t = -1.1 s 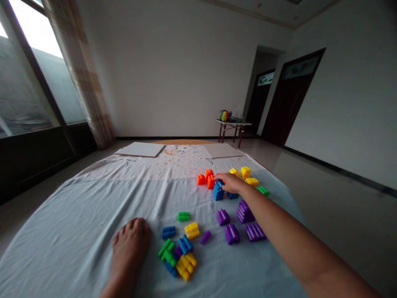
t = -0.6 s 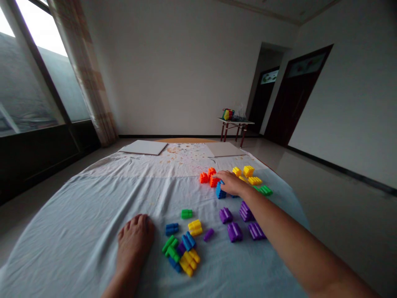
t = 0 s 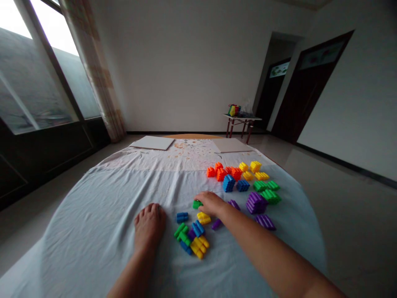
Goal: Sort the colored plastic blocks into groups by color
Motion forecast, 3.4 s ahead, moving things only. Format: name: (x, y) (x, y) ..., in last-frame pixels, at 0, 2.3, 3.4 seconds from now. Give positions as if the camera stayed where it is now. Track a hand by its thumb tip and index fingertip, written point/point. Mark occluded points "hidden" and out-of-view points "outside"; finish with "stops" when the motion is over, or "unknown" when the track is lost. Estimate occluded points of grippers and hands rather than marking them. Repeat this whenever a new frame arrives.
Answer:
green two-stud block: (197, 204) (197, 204) (203, 211)
right hand: (200, 208)/(194, 201) (250, 172)/(243, 167) (202, 218)/(199, 210)

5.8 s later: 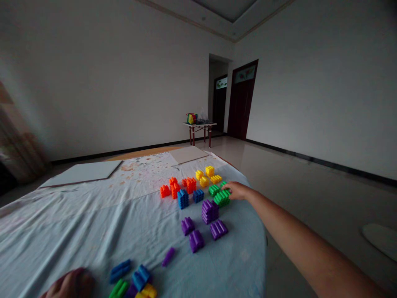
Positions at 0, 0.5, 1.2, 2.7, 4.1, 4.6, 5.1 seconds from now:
blue two-stud block: (141, 277) (141, 277) (142, 282) (197, 188) (197, 194) stops
blue two-stud block: (121, 271) (121, 271) (121, 271) (121, 271) (121, 271) (121, 271) (142, 252)
right hand: (232, 198)/(222, 190) (232, 191)/(222, 185) (150, 288)/(130, 282) (201, 192)/(193, 185) (198, 190)/(189, 187) (132, 271)/(117, 268) (139, 264)/(140, 249)

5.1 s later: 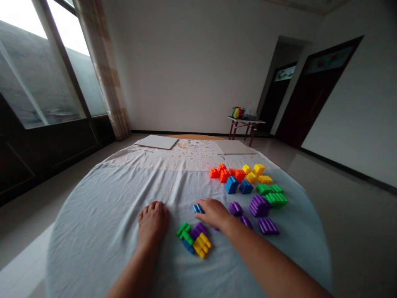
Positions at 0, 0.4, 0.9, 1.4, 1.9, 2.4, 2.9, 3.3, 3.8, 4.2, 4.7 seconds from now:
blue two-stud block: (198, 209) (198, 212) (201, 208) (234, 185) (248, 178) (248, 180) stops
small green single block: (187, 238) (187, 238) (187, 238) (187, 238) (187, 238) (187, 238) (188, 237) (200, 219) (203, 216) hidden hidden
blue two-stud block: (189, 247) (189, 247) (189, 247) (189, 247) (189, 247) (189, 247) (189, 247) (189, 247) (192, 248) (197, 223) (206, 204)
right hand: (197, 216)/(196, 206) (202, 214)/(190, 211) (203, 215)/(198, 207) (235, 190)/(230, 181) (249, 181)/(245, 178) (239, 185)/(235, 180) (188, 248)/(186, 234) (201, 226)/(197, 219) (188, 259)/(186, 246) (200, 230)/(194, 221) (210, 208)/(206, 197)

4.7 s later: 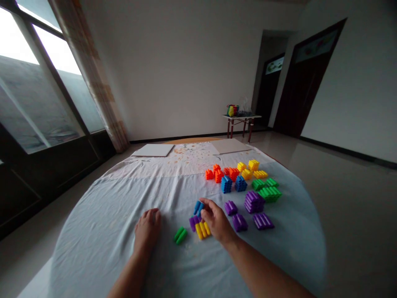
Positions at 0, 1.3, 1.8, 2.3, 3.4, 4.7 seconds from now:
blue two-stud block: (198, 208) (191, 230) (239, 174) stops
left hand: (158, 212)/(159, 211) (164, 216)/(166, 216) (163, 215)/(167, 217) unknown
right hand: (202, 211)/(199, 201) (192, 245)/(185, 222) (244, 179)/(233, 168) (246, 179)/(234, 170) (193, 229)/(190, 211) (194, 231)/(195, 224)

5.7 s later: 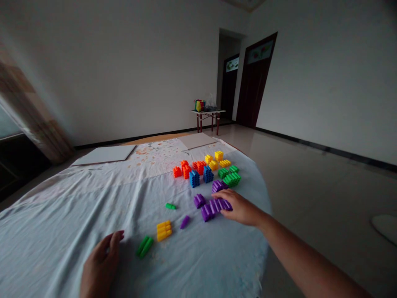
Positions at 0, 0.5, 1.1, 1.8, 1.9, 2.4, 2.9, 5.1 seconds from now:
small purple single block: (185, 222) (185, 222) (183, 227) (181, 234) (186, 226) (227, 197) hidden hidden
yellow three-stud block: (164, 230) (164, 230) (164, 230) (164, 230) (164, 230) (164, 230) (164, 230) (221, 149)
right hand: (223, 212)/(210, 197) (233, 203)/(220, 192) (175, 234)/(166, 229) (182, 239)/(176, 229) (187, 232)/(181, 220) (227, 201)/(225, 194) (201, 211)/(198, 204) (225, 154)/(218, 148)

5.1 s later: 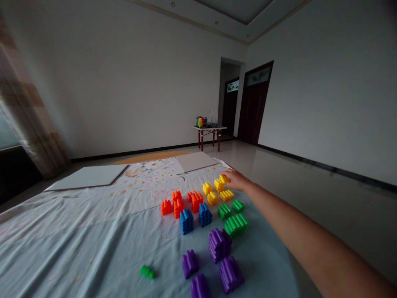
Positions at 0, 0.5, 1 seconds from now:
right hand: (229, 185)/(221, 177) (224, 182)/(217, 180) (208, 188)/(198, 184)

